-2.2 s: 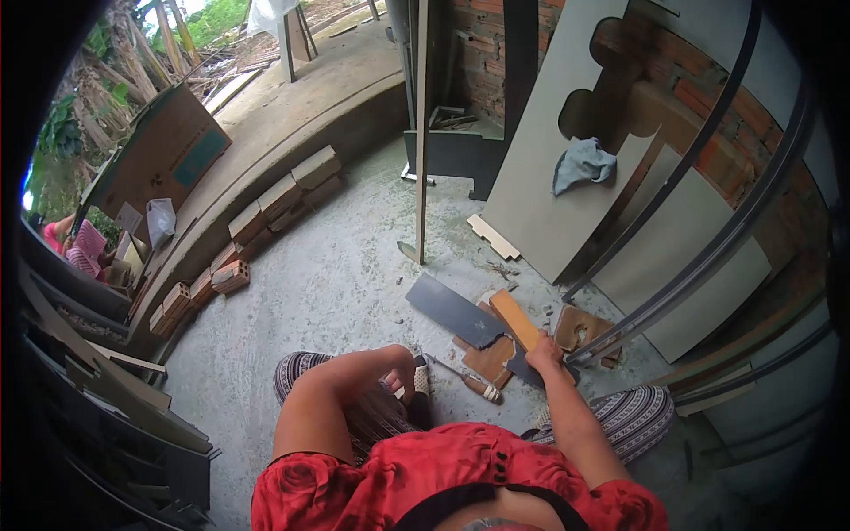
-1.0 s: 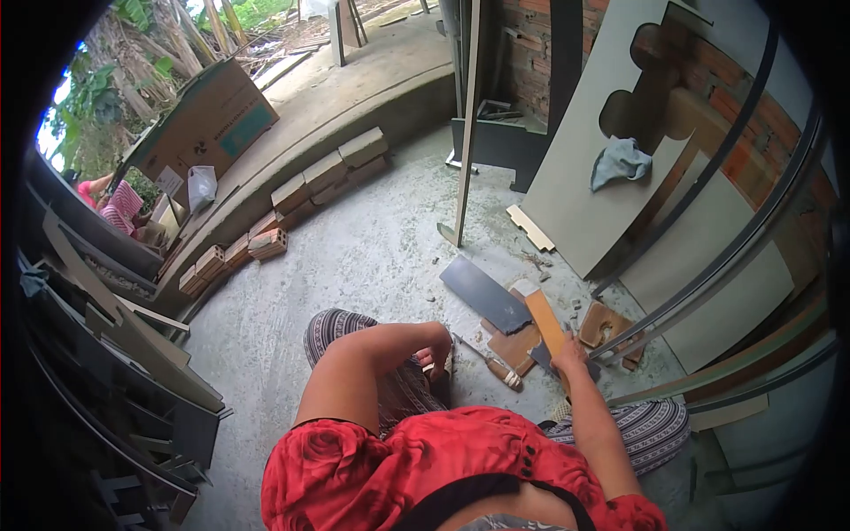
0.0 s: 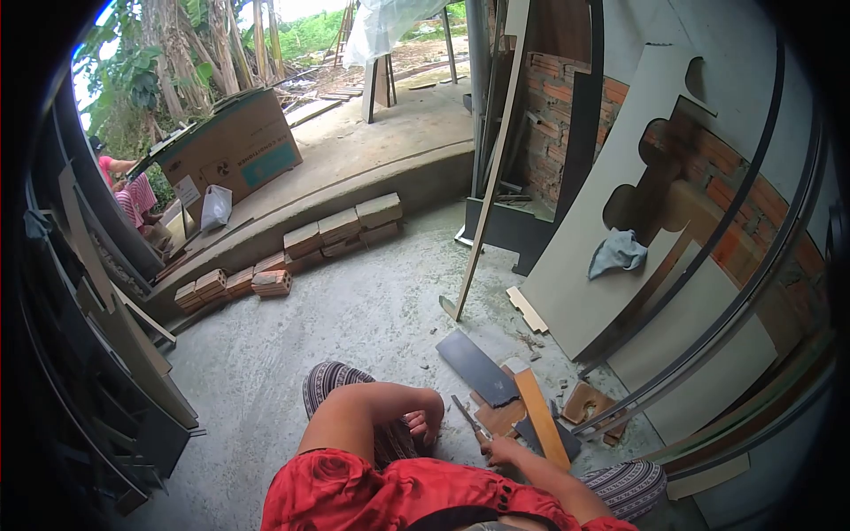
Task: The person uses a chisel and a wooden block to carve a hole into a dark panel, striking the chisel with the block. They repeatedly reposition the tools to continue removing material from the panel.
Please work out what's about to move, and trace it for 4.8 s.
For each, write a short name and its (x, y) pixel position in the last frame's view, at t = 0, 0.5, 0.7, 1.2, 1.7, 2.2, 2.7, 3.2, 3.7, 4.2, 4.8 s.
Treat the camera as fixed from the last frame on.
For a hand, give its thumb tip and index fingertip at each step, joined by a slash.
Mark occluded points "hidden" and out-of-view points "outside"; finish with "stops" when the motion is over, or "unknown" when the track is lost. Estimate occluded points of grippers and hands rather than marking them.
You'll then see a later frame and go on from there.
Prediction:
orange-brown wooden block: (542, 418) (542, 418) (542, 418) (542, 418) (542, 418) (565, 419) (573, 420) (542, 385) (516, 416) (521, 421) (516, 435)
chisel with wooden handle: (478, 431) (476, 420) (499, 397) (528, 381) (601, 393) (611, 388) (588, 393) (537, 399) (513, 397) (510, 398) (517, 408)
left hand: (428, 418)/(420, 407) (440, 435)/(434, 426) (441, 446)/(435, 437) (515, 382)/(517, 392) (526, 450)/(554, 442) (549, 440)/(567, 434) (526, 421)/(551, 407) (508, 404)/(525, 377) (491, 435)/(515, 409) (500, 438)/(526, 413) (502, 442)/(531, 415)
right hand: (492, 465)/(481, 454) (478, 438)/(477, 434) (507, 407)/(509, 404) (536, 404)/(537, 393) (621, 415)/(620, 394) (623, 410)/(623, 393) (594, 400)/(590, 393) (530, 405)/(534, 393) (514, 384)/(508, 396) (516, 392)/(511, 394) (518, 434)/(511, 429)

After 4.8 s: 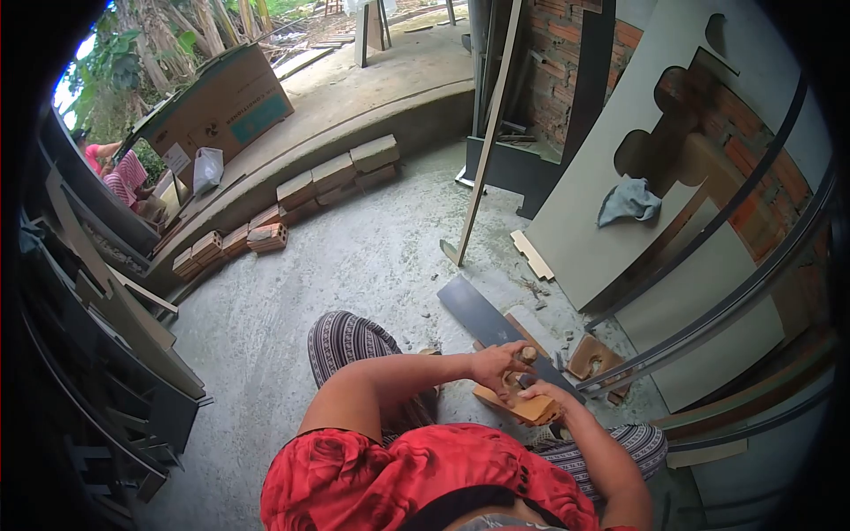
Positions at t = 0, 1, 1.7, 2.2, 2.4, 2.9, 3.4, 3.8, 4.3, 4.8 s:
orange-brown wooden block: (521, 402) (523, 423) (520, 420) (521, 416) (522, 417) (527, 408) (525, 419) (525, 408) (537, 406) (532, 409)
chisel with wooden handle: (522, 364) (526, 343) (523, 352) (526, 367) (525, 368) (523, 368) (524, 362) (525, 356) (518, 319) (521, 326)
left hand: (506, 401)/(536, 372) (531, 348)/(542, 309) (530, 358)/(531, 348) (527, 376)/(527, 366) unknown
right hand: (522, 393)/(515, 386) (523, 430)/(526, 422) (528, 451)/(523, 406) (537, 441)/(528, 407) (541, 437)/(530, 406) (543, 431)/(539, 400) (532, 440)/(537, 410) (540, 432)/(542, 404) stops

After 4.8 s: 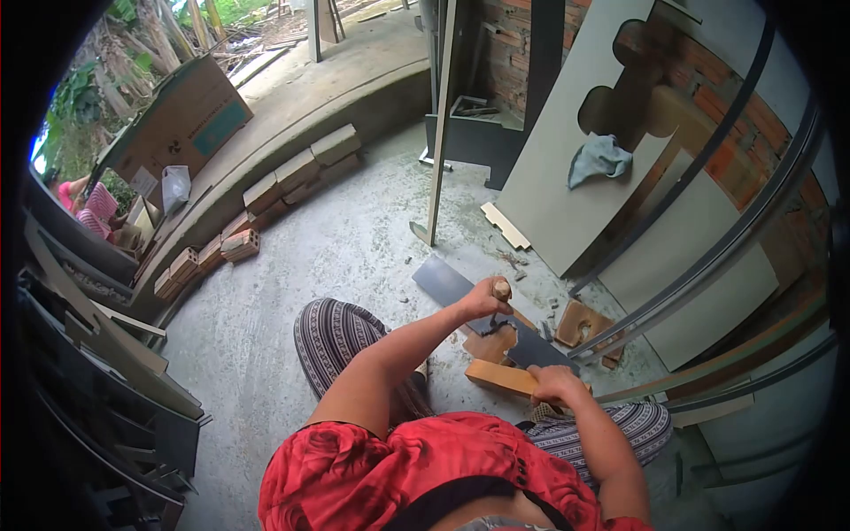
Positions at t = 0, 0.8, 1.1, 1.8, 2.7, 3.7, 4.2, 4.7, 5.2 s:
orange-brown wooden block: (522, 384) (531, 366) (546, 331) (547, 304) (523, 322) (518, 320) (525, 312) (527, 310) (522, 318)
chisel with wooden handle: (498, 299) (476, 285) (482, 287) (504, 303) hidden hidden (487, 295) (495, 300) (497, 302)
left hand: (510, 313)/(508, 295) (490, 291)/(485, 283) (493, 291)/(491, 285) (507, 316)/(517, 304) (514, 309)/(516, 296) (512, 314)/(515, 300) (504, 310)/(506, 300) (505, 312)/(509, 307) (511, 318)/(517, 303)
right hand: (534, 403)/(534, 374) (558, 404)/(556, 366) (559, 383)/(563, 334) (536, 367)/(566, 317) (531, 370)/(551, 334) (529, 368)/(547, 334) (534, 358)/(556, 320) (532, 357)/(554, 321) (527, 368)/(549, 328)

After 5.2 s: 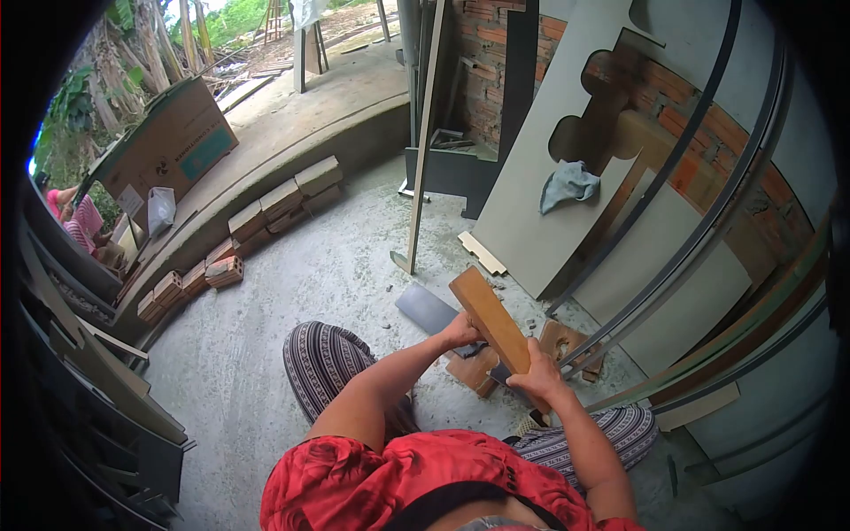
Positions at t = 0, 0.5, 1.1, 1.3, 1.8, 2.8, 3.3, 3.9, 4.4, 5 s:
orange-brown wooden block: (501, 335) (524, 311) (501, 322) (496, 335) (494, 336) (502, 336) (500, 331) (508, 323) (505, 332) (494, 334)
right hand: (509, 381)/(527, 343) (511, 368)/(537, 322) (509, 371)/(534, 332) (505, 381)/(526, 349) (504, 385)/(525, 350) (508, 381)/(529, 349) (508, 378)/(528, 344) (511, 372)/(531, 340) (510, 373)/(530, 339) (504, 382)/(524, 346)

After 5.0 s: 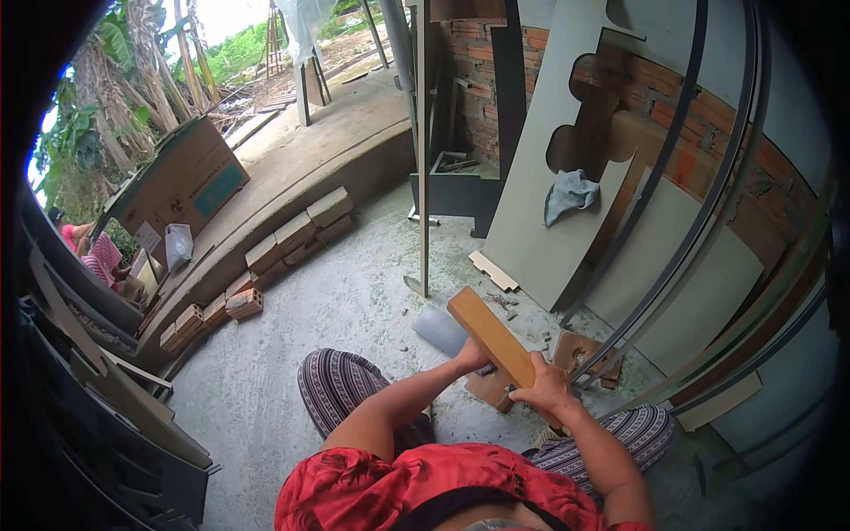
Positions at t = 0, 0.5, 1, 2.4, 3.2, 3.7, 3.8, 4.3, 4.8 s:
orange-brown wooden block: (502, 349) (512, 341) (505, 346) (511, 345) (522, 311) (525, 328) (534, 320) (529, 306) (526, 308)
right hand: (515, 395)/(533, 358) (518, 387)/(537, 356) (515, 391)/(534, 358) (515, 385)/(534, 352) (518, 375)/(541, 330) (526, 374)/(545, 344) (535, 369)/(555, 341) (531, 368)/(553, 328) (521, 370)/(542, 332)

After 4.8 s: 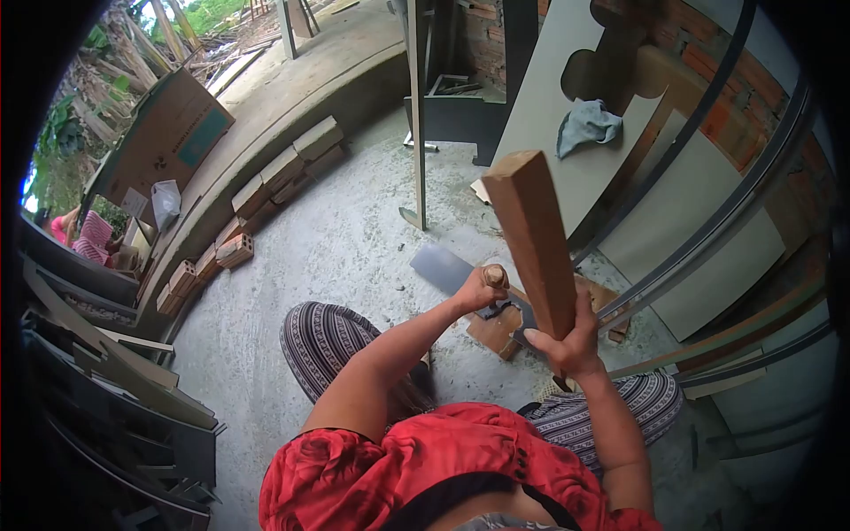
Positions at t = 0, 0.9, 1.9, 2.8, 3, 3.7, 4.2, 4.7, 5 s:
orange-brown wooden block: (539, 259) (507, 296) (505, 297) (547, 264) (534, 286) (519, 299) (516, 296) (526, 287) (556, 268)
right hand: (531, 334)/(557, 289) (526, 349)/(544, 312) (527, 349)/(542, 308) (540, 335)/(568, 289) (536, 339)/(558, 303) (530, 350)/(553, 315) (529, 350)/(553, 313) (531, 343)/(555, 301) (549, 328)/(576, 289)

